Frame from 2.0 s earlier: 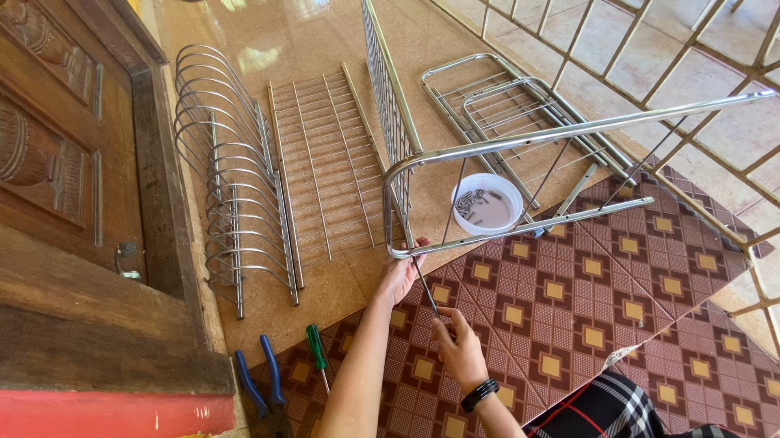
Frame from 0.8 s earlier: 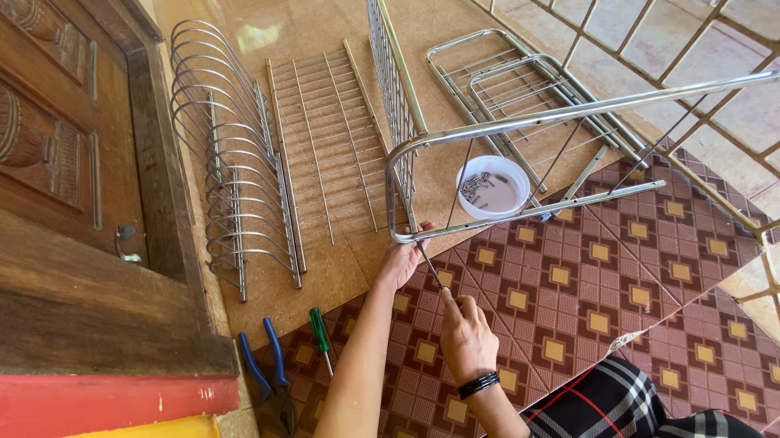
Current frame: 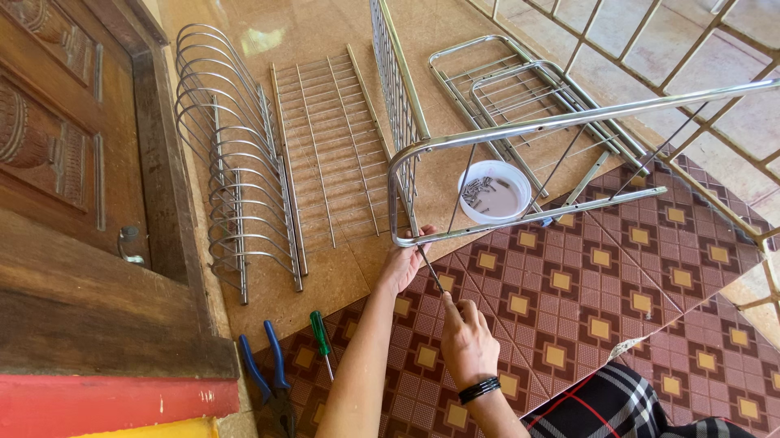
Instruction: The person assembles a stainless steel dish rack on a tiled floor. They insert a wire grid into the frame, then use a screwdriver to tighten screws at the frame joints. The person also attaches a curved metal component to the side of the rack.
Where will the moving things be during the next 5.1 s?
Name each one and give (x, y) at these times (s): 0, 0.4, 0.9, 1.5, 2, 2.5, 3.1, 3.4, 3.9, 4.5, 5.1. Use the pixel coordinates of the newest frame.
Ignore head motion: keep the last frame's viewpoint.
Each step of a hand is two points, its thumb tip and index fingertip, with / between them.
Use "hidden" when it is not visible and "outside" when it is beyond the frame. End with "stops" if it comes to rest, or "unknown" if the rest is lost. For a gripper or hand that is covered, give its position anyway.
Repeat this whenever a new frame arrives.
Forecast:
chrome U-shaped rack frame with attached wire shelf: (518, 128) (521, 128) (525, 127) (525, 124) (525, 130) (527, 131) (540, 135) (542, 135) (513, 164) stops
long screwdriver with dark handle: (444, 292) (443, 292) (439, 297) (437, 298) (459, 293) (489, 288) (475, 292) (477, 294) (483, 293) (470, 301) (470, 301)
left hand: (413, 231)/(427, 233) (411, 231)/(426, 234) (417, 234)/(429, 236) (418, 234)/(425, 236) (419, 237)/(428, 234) (435, 246)/(429, 225) (436, 241)/(416, 228) (433, 239)/(414, 232) (373, 247)/(352, 241) (373, 266)/(357, 248) (390, 274)/(374, 257)
right hand: (452, 315)/(449, 295) (453, 318)/(448, 294) (436, 311)/(443, 294) (432, 307)/(441, 308) (464, 303)/(461, 303) (497, 308)/(498, 289) (490, 313)/(493, 298) (493, 318)/(497, 300) (492, 314)/(498, 299) (376, 262)/(369, 251) (315, 264)/(317, 238)

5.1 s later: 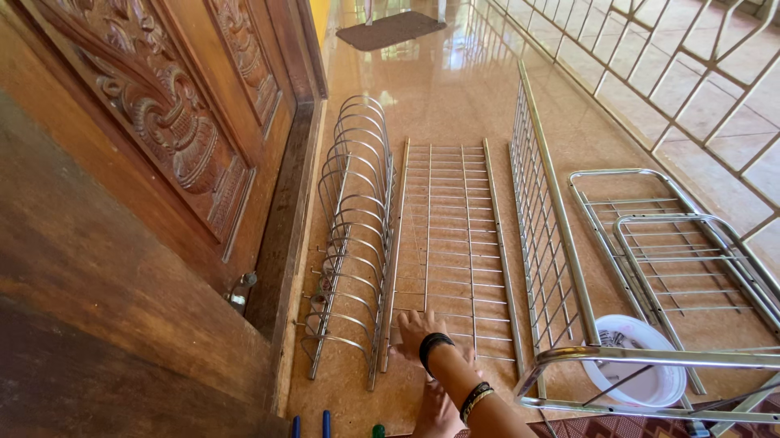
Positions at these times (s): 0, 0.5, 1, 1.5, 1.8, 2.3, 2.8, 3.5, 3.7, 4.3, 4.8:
chrome U-shaped rack frame with attached wire shelf: (670, 358) (670, 358) (670, 358) (670, 358) (670, 358) outside (636, 351) (591, 365) (582, 360) stops
flat steel wire grid shelf: (451, 241) (442, 233) (446, 193) (484, 242) (626, 220) outside outside (602, 209) (580, 195) (535, 199) (510, 217)
left hand: (473, 397)/(459, 368) (478, 397)/(466, 375) (475, 387)/(463, 374) (479, 378)/(465, 372) (487, 370)/(475, 366) (663, 365)/(631, 347) (548, 347)/(504, 326) (548, 305)/(523, 305) (541, 310)/(519, 300) (537, 281)/(522, 273) (548, 285)/(516, 301)
right hand: (394, 351)/(403, 319) (388, 319)/(394, 295) (438, 280)/(442, 266) (566, 319)/(536, 304) outside unknown

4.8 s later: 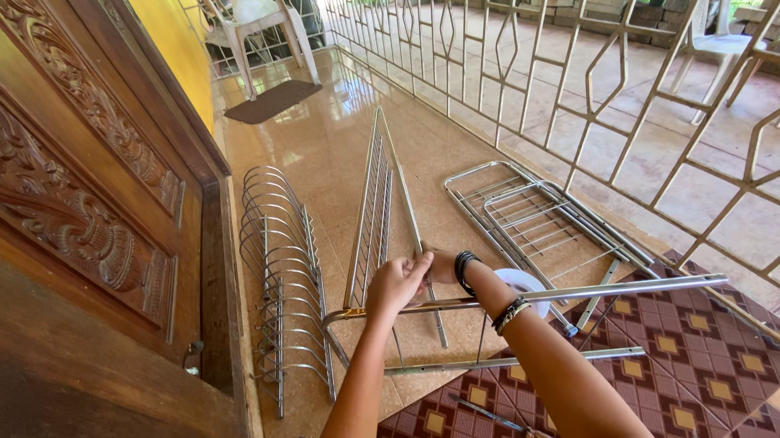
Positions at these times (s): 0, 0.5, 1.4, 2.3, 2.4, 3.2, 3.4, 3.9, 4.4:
chrome U-shaped rack frame with attached wire shelf: (475, 302) (476, 302) (491, 294) (493, 296) (479, 295) (484, 296) stops
left hand: (429, 256)/(418, 278) (436, 274)/(424, 285) (438, 283)/(435, 282) (444, 302)/(434, 278) (446, 298)/(425, 268) (447, 300)/(433, 278) (447, 300)/(435, 281) stops
right hand: (418, 279)/(415, 277) (437, 273)/(426, 257) (444, 280)/(429, 271) (464, 289)/(458, 277) (504, 315)/(505, 305) (492, 319)/(491, 318) (491, 323)/(490, 320) (503, 302)/(509, 299) (473, 342)/(477, 334)

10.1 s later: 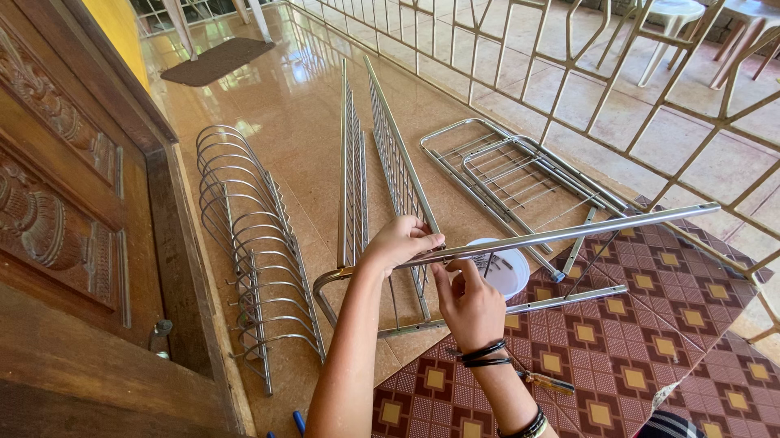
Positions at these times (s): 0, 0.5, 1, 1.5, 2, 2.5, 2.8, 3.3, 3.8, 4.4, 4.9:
chrome U-shaped rack frame with attached wire shelf: (483, 247) (484, 248) (483, 247) (480, 245) (481, 247) (477, 247) (480, 247) (476, 247) (480, 250) (472, 230) (473, 227)
long screwdriver with dark handle: (523, 374) (523, 374) (523, 374) (523, 374) (518, 377) (533, 364) (537, 387) (584, 407) (602, 409) (602, 384) (611, 437)
left hand: (442, 242)/(434, 239) (443, 242)/(433, 239) (443, 244)/(434, 241) (440, 242)/(431, 241) (440, 225)/(418, 218) (444, 229)/(421, 197) (445, 233)/(420, 197) (445, 231)/(409, 212) (454, 275)/(446, 203) (424, 257)/(440, 232) (428, 253)/(438, 228)
right hand: (439, 267)/(452, 273) (449, 260)/(454, 277) (444, 265)/(451, 269) (474, 277)/(481, 297) (495, 370)/(503, 355) (520, 347)/(517, 355) (509, 345)/(503, 341) (510, 340)/(509, 309) (510, 352)/(521, 311) (507, 338)/(517, 312) (484, 343)/(492, 313)

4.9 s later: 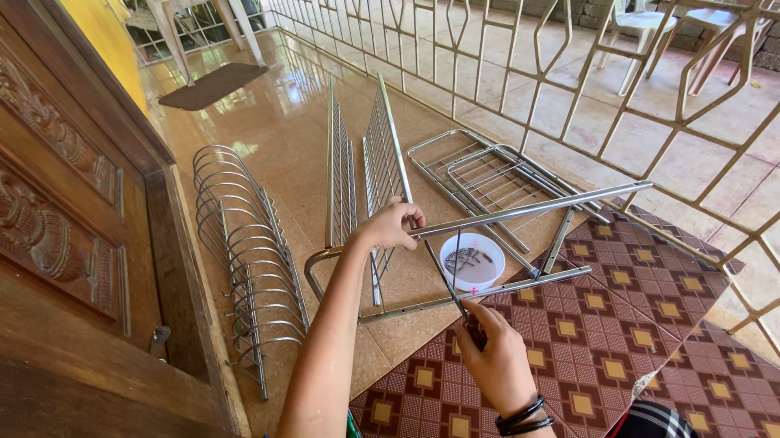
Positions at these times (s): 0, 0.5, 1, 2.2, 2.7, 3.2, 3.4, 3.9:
right hand: (459, 326)/(465, 299) (459, 318)/(461, 290) (457, 314)/(456, 285) (462, 304)/(445, 293) (456, 313)/(463, 286) (460, 329)/(463, 299) (456, 324)/(459, 296) (451, 325)/(456, 297)

